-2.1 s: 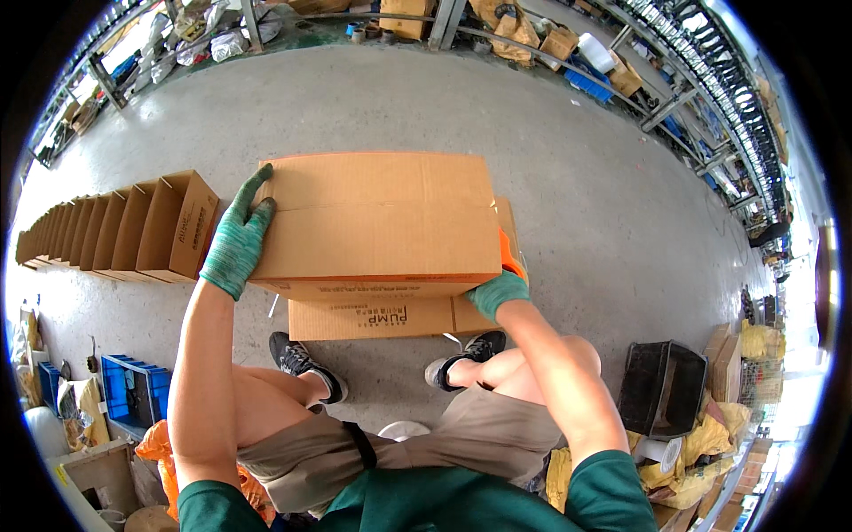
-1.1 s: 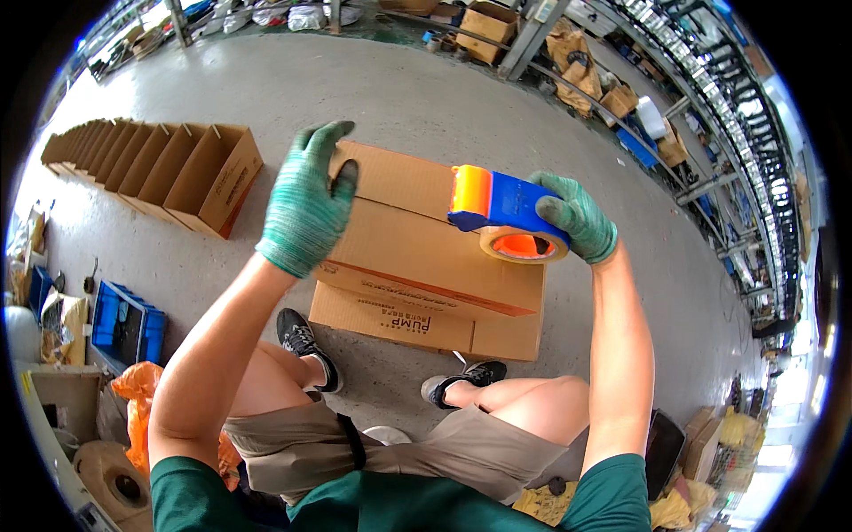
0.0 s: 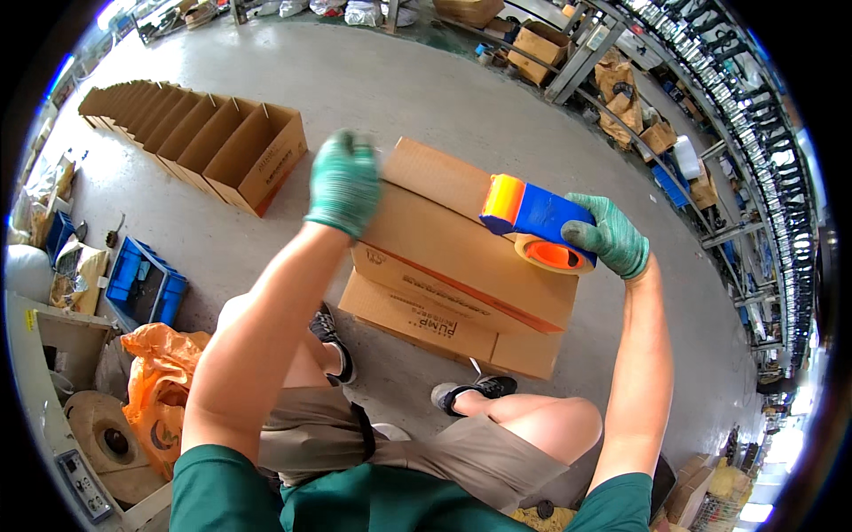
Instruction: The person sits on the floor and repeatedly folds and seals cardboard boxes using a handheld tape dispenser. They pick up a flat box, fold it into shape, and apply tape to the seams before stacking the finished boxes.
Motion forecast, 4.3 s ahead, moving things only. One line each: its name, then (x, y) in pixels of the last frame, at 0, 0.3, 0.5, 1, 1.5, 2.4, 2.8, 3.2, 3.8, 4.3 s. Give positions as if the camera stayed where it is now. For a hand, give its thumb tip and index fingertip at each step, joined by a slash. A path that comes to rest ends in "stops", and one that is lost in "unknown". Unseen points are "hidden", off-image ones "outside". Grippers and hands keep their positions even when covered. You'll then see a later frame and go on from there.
brown cardboard box with orange stripe: (459, 242) (459, 242) (459, 242) (459, 242) (464, 240) (486, 242) (483, 241) (494, 240) (484, 242) (462, 175)
blue and orange tape dispenser: (538, 223) (519, 223) (519, 224) (516, 226) (592, 261) (563, 297) (554, 307) stops
left hand: (367, 135)/(371, 150) (335, 162)/(346, 167) (340, 157)/(350, 165) (363, 179)/(356, 172) (397, 158)/(410, 158) (408, 190)/(398, 156) (409, 187)/(403, 160) (394, 179)/(385, 139) (336, 129)/(374, 157) (278, 182)/(291, 192)
right hand: (560, 232)/(556, 225) (534, 230)/(537, 228) (532, 227)/(536, 228) (528, 227)/(534, 221) (613, 260)/(619, 272) (548, 292)/(546, 285) (578, 265)/(576, 265) (439, 276)/(479, 226) (564, 299)/(585, 262) (537, 279)/(561, 232)

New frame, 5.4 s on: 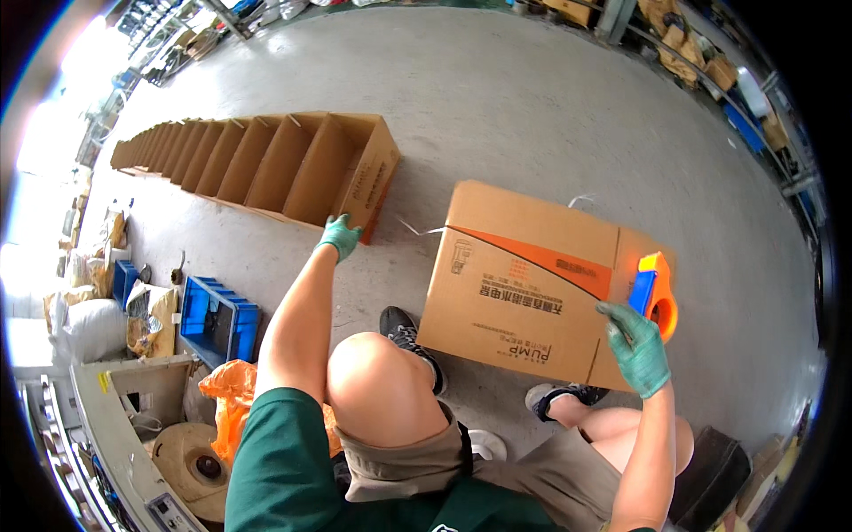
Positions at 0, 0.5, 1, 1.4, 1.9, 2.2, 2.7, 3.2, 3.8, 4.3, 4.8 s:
brown cardboard box with orange stripe: (346, 176) (335, 387) stops
blue and orange tape dispenser: (654, 295) (645, 283) (665, 289) (662, 322) (678, 461) (678, 461) (678, 461) (678, 461) (678, 461) (680, 337) hidden
brown cardboard box with orange stripe: (539, 286) (548, 292) (551, 276) (531, 223) (544, 247) (561, 238) (560, 253) (554, 262) stops
left hand: (358, 229)/(346, 214) (428, 248)/(430, 246) (409, 203)/(412, 194) (340, 193)/(342, 169) (363, 195)/(364, 168) (397, 229)/(378, 151) (439, 242)/(441, 184) (464, 213)/(424, 132) (443, 200)/(447, 154) (447, 198)/(454, 155) (444, 204)/(450, 160)
right hand: (611, 327)/(605, 307) (628, 321)/(633, 283) (635, 290)/(639, 283) (636, 326)/(648, 304) (666, 290)/(690, 245) (693, 299)/(702, 310) (666, 286)/(664, 261) (675, 245)/(678, 229) (666, 282)/(670, 247) (633, 308)/(640, 294) (753, 239)/(720, 193)

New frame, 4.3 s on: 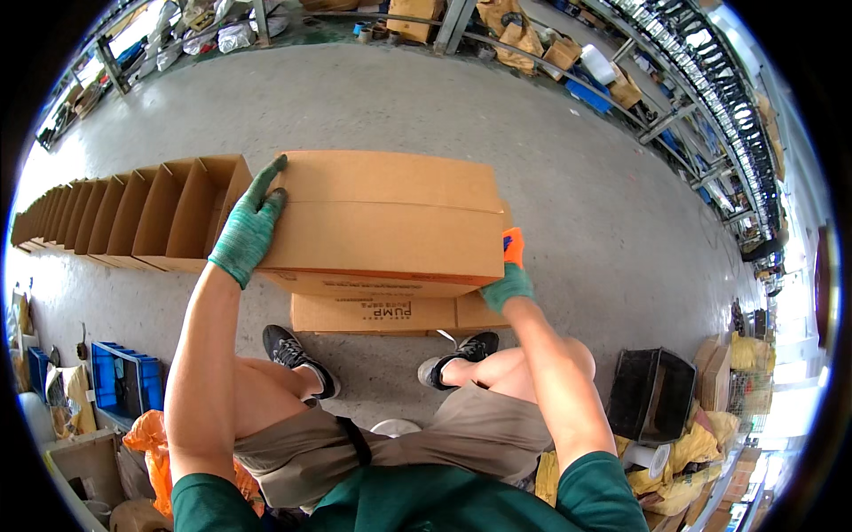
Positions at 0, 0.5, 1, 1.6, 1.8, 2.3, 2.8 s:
blue and orange tape dispenser: (513, 250) (432, 158) (405, 195) (409, 201) (386, 201) (320, 215) (330, 213)
brown cardboard box with orange stripe: (383, 223) (381, 224) (370, 229) stops
left hand: (281, 193)/(284, 161) (279, 197)/(281, 166) (306, 177)/(306, 163) (396, 179)/(415, 193) (291, 164)/(299, 177) (242, 198)/(254, 200) (289, 179)/(295, 161)
right hand: (478, 258)/(483, 246) (512, 129)/(482, 116) (488, 171)/(475, 179) (491, 174)/(470, 177) (469, 182)/(458, 183) (429, 187)/(441, 190) (430, 182)/(419, 165)

